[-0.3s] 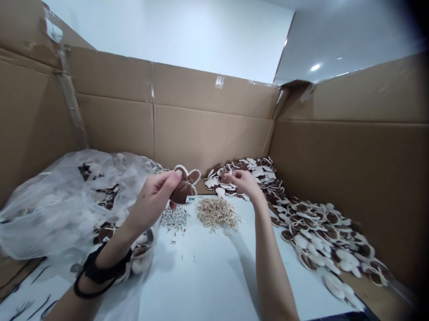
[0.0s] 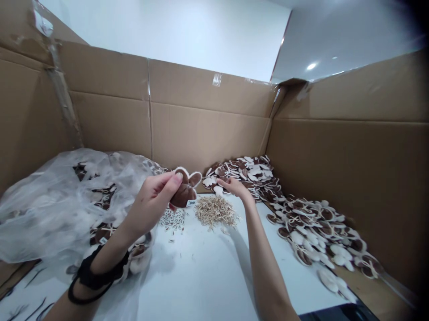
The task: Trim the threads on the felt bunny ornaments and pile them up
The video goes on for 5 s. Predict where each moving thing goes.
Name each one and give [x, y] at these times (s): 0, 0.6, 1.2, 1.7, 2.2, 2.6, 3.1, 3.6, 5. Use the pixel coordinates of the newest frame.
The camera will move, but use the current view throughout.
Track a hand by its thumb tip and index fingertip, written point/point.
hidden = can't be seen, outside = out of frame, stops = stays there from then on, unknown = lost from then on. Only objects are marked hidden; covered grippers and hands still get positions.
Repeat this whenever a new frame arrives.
brown and white felt bunny ornament: [185, 188] [188, 182] [186, 182] [176, 182] [174, 181] [179, 182] [180, 186] [196, 204] [179, 186]
black thread snips: hidden [208, 173] [202, 194] [212, 187] [185, 189] [188, 186] [188, 187] [240, 171] [189, 192]
left hand: [183, 173]/[182, 195] [186, 172]/[187, 184] [188, 177]/[185, 192] [167, 169]/[177, 175] [172, 170]/[182, 177] [178, 173]/[182, 187] [174, 176]/[182, 189] [194, 188]/[202, 195] [170, 185]/[182, 177]
right hand: [218, 178]/[223, 184] [208, 160]/[206, 166] [183, 184]/[183, 193] [206, 176]/[204, 182] [188, 193]/[186, 204] [192, 196]/[183, 194] [196, 194]/[190, 202] [243, 168]/[234, 183] [195, 193]/[196, 212]

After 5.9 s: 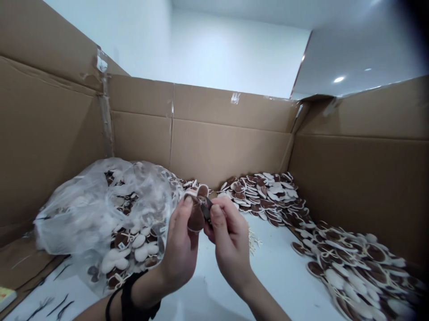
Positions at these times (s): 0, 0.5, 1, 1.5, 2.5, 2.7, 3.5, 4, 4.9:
brown and white felt bunny ornament: [198, 210] [199, 216] [206, 214] [203, 216] [203, 223] [200, 225] [223, 213] [217, 219] [217, 220]
black thread snips: [207, 210] [217, 223] [218, 215] [214, 217] [232, 224] [236, 237] [262, 227] [249, 216] [255, 213]
left hand: [192, 196]/[201, 197] [193, 198]/[206, 201] [197, 209]/[211, 214] [192, 203]/[210, 208] [194, 199]/[194, 224] [192, 199]/[186, 229] [198, 227]/[212, 211] [203, 224]/[209, 232] [214, 225]/[194, 220]
right hand: [213, 206]/[205, 222] [217, 201]/[218, 221] [227, 206]/[226, 203] [221, 207]/[220, 208] [206, 220]/[218, 235] [207, 230]/[215, 248] [240, 207]/[244, 208] [227, 206]/[227, 213] [233, 203]/[234, 207]

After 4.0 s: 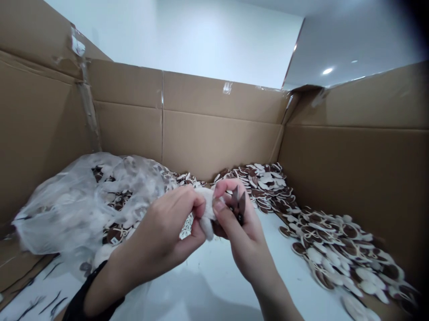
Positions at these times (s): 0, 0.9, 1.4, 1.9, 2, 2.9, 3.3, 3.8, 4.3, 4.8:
brown and white felt bunny ornament: [206, 210] [207, 211] [191, 212] [190, 209] [187, 210] [198, 204] [194, 203] [200, 212] [194, 203] [198, 227]
black thread snips: [237, 205] [243, 202] [214, 194] [218, 207] [214, 209] [229, 198] [227, 200] [233, 209] [221, 222] [227, 215]
left hand: [194, 215]/[199, 223] [204, 216]/[184, 212] [189, 186]/[187, 207] [190, 183]/[187, 200] [189, 183]/[189, 198] [125, 144]/[150, 166] [193, 183]/[188, 199] [204, 197]/[201, 214] [195, 192]/[187, 214] [180, 176]/[182, 209]
right hand: [216, 196]/[216, 203] [222, 193]/[223, 197] [205, 186]/[200, 192] [192, 200]/[200, 185] [191, 200]/[195, 188] [204, 189]/[202, 188] [202, 194]/[199, 185] [205, 196]/[206, 185] [199, 217]/[209, 224] [200, 206]/[193, 223]

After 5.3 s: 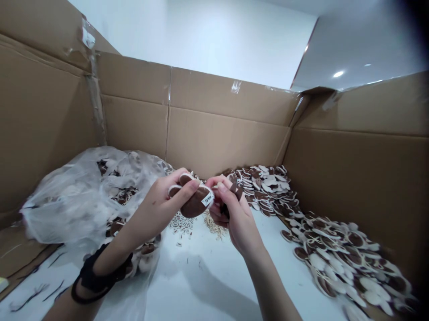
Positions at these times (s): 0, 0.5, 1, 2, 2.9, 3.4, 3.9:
brown and white felt bunny ornament: [192, 197] [188, 193] [197, 196] [194, 217] [210, 192] [207, 187] [210, 205]
black thread snips: [233, 196] [219, 213] [227, 211] [240, 249] [237, 217] [231, 212] [253, 218]
left hand: [200, 179]/[192, 195] [201, 179]/[193, 193] [211, 201]/[206, 198] [204, 219]/[203, 222] [225, 208]/[208, 223] [214, 192]/[204, 213] [205, 200]/[177, 242]
right hand: [217, 181]/[209, 193] [199, 199]/[211, 199] [213, 191]/[212, 201] [215, 220]/[217, 237] [217, 194]/[232, 221] [209, 196]/[216, 218] [227, 209]/[228, 237]

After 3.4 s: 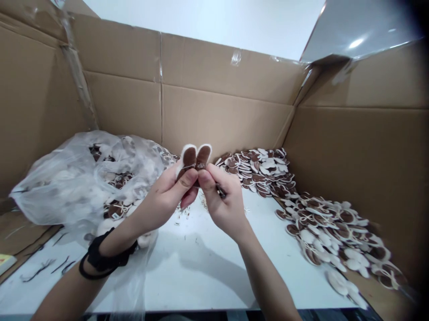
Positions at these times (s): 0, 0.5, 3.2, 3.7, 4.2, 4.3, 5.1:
brown and white felt bunny ornament: [195, 166] [197, 183] hidden hidden hidden hidden hidden
black thread snips: [221, 191] [242, 195] hidden hidden [331, 201] [257, 184] [215, 175]
brown and white felt bunny ornament: hidden hidden hidden hidden [171, 161] [185, 176] [187, 167]
left hand: [202, 170]/[193, 192] [190, 177]/[163, 221] unknown
right hand: [198, 174]/[205, 197] [214, 187]/[215, 215] unknown

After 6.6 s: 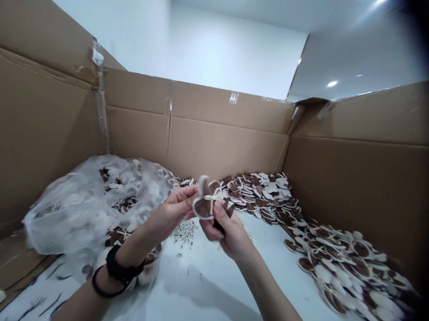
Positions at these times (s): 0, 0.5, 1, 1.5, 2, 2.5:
black thread snips: [224, 215] [219, 209] [226, 205] [220, 205] [216, 205] [223, 218]
brown and white felt bunny ornament: [207, 200] [207, 188] [205, 183] [204, 184] [204, 186] [207, 193]
left hand: [206, 197]/[205, 204] [203, 192]/[202, 201] [199, 187]/[199, 196] [201, 189]/[203, 202] [204, 191]/[205, 199] [211, 195]/[207, 208]
right hand: [213, 200]/[209, 222] [220, 185]/[213, 207] [217, 194]/[213, 192] [205, 194]/[216, 199] [211, 194]/[211, 200] [211, 201]/[216, 217]

